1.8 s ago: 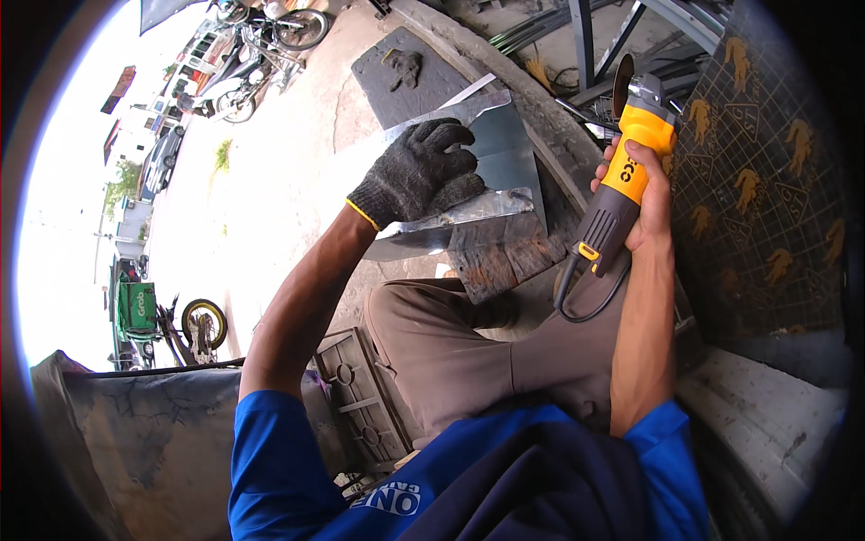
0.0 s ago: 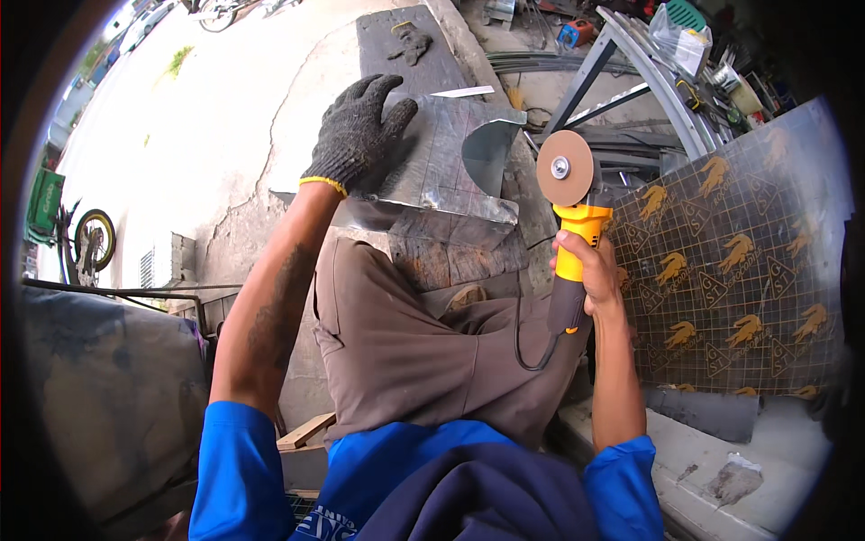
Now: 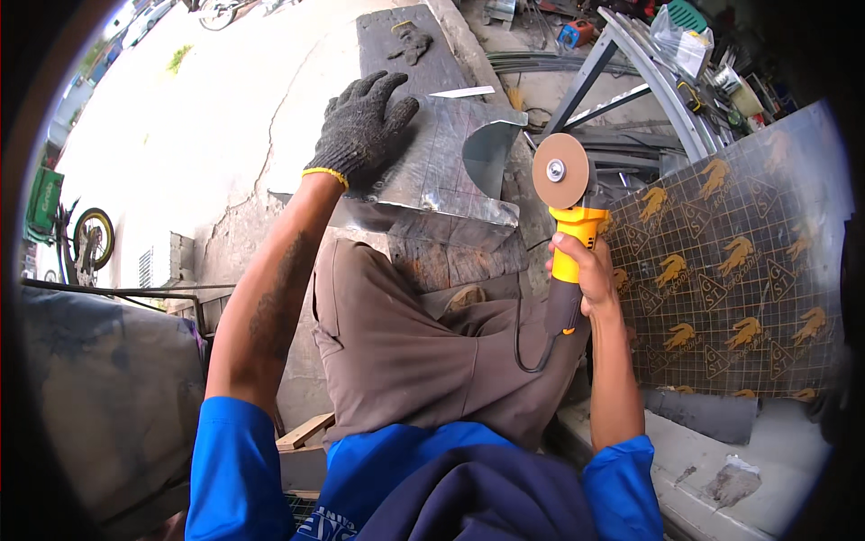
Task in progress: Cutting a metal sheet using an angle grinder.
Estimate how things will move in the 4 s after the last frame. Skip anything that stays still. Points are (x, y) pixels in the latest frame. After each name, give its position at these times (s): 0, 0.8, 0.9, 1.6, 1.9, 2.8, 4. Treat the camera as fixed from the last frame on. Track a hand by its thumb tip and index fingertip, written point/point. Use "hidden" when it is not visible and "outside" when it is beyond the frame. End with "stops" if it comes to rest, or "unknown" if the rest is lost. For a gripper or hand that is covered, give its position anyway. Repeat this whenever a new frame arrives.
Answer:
yellow angle grinder: (574, 234) (560, 203) (558, 202) (569, 204) (581, 212) (563, 212) (550, 206)
right hand: (561, 236)/(559, 235) (538, 213)/(559, 201) (538, 211)/(559, 200) (548, 211)/(569, 200) (558, 217)/(580, 206) (541, 221)/(552, 211) (529, 215)/(536, 204)

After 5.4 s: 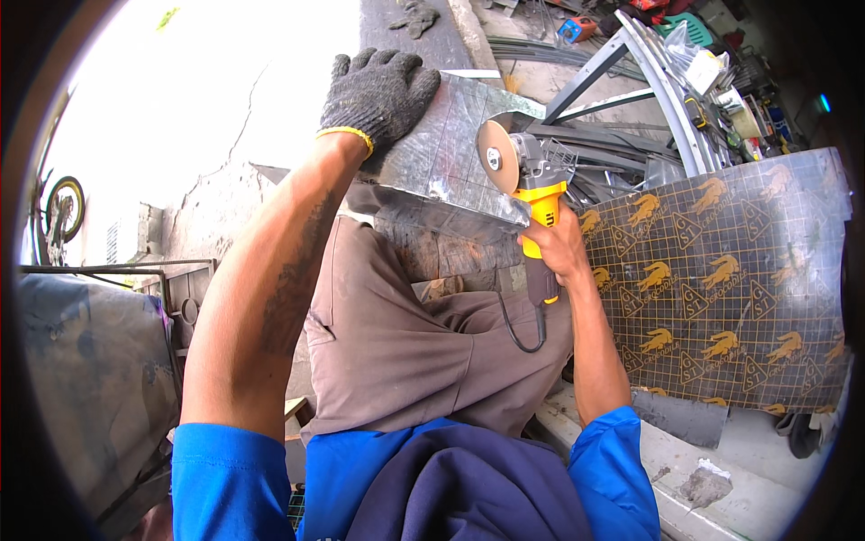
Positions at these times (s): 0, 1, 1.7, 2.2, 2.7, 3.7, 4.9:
right hand: (520, 223)/(525, 206) (529, 226)/(532, 214) (528, 212)/(532, 194) (520, 210)/(525, 191) (523, 213)/(526, 193) (531, 205)/(535, 187) unknown

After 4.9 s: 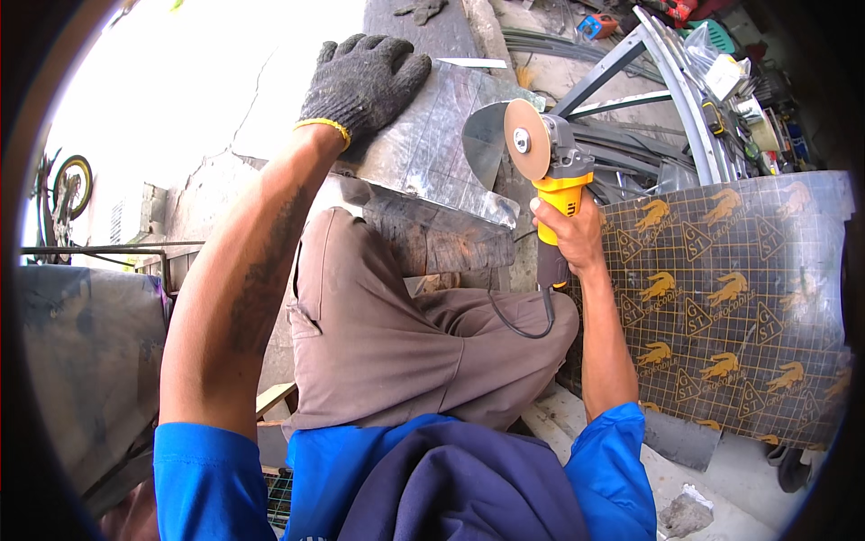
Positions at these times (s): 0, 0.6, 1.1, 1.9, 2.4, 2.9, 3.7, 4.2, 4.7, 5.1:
yellow angle grinder: hidden (549, 196) (540, 195) (535, 200) (546, 193) (532, 195) (540, 206) (538, 197) (529, 192) (533, 203)

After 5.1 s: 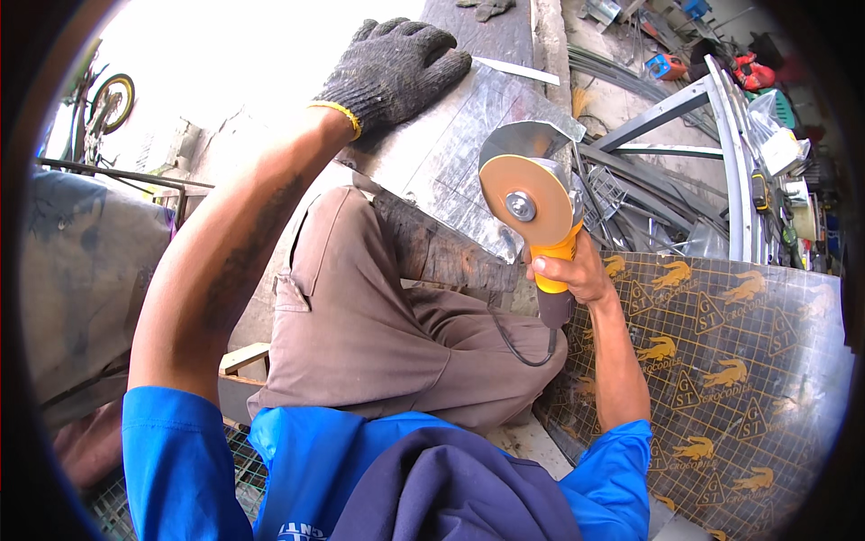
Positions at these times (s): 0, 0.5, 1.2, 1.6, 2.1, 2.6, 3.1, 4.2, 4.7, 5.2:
yellow angle grinder: (550, 237) (604, 267) (613, 277) (592, 273) (595, 277) (602, 281) (603, 281) hidden hidden (636, 319)
folded galvanized metal sheet: (426, 131) (429, 147) (431, 123) (435, 121) (429, 123) (412, 108) (409, 100) (455, 31) (461, 41) (476, 57)
left hand: (461, 63)/(443, 40) (495, 114)/(501, 94) (497, 142)/(515, 82) (520, 116)/(517, 95) (528, 112)/(518, 97) (441, 61)/(440, 37) (271, 83)/(286, 93) outside outside (460, 397)/(500, 404)
right hand: (538, 262)/(530, 244) (596, 282)/(582, 254) (605, 269)/(600, 254) (584, 268)/(581, 253) (592, 271)/(582, 256) (601, 273)/(593, 257) (606, 272)/(596, 255) unknown

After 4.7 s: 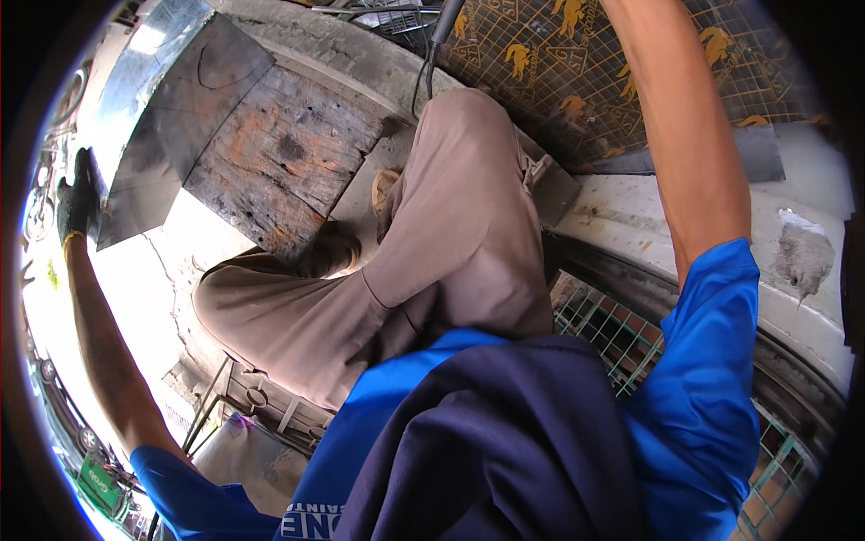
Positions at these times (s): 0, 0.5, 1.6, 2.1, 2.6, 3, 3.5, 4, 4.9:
yellow angle grinder: hidden outside hidden outside outside outside (551, 14) outside (468, 18)
folded galvanized metal sheet: (160, 108) (147, 112) (147, 112) (139, 123) (171, 122) (184, 136) (216, 140) (232, 127) (239, 121)
left hand: (85, 148)/(68, 143) (459, 249)/(493, 208) (112, 245)/(118, 183) (90, 212)/(104, 210) (117, 242)/(91, 222) (128, 254)/(101, 226) (114, 243)/(112, 241) (103, 184)/(84, 219) (106, 174)/(92, 205)

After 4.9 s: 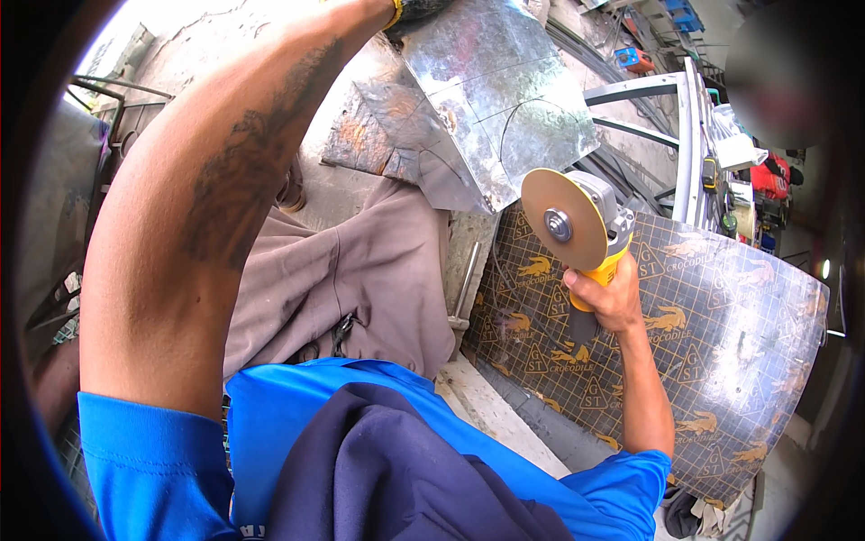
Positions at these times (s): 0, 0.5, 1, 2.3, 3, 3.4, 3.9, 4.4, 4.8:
yellow angle grinder: (592, 257) (594, 255) (593, 253) (594, 251) (594, 248) (596, 238) stops

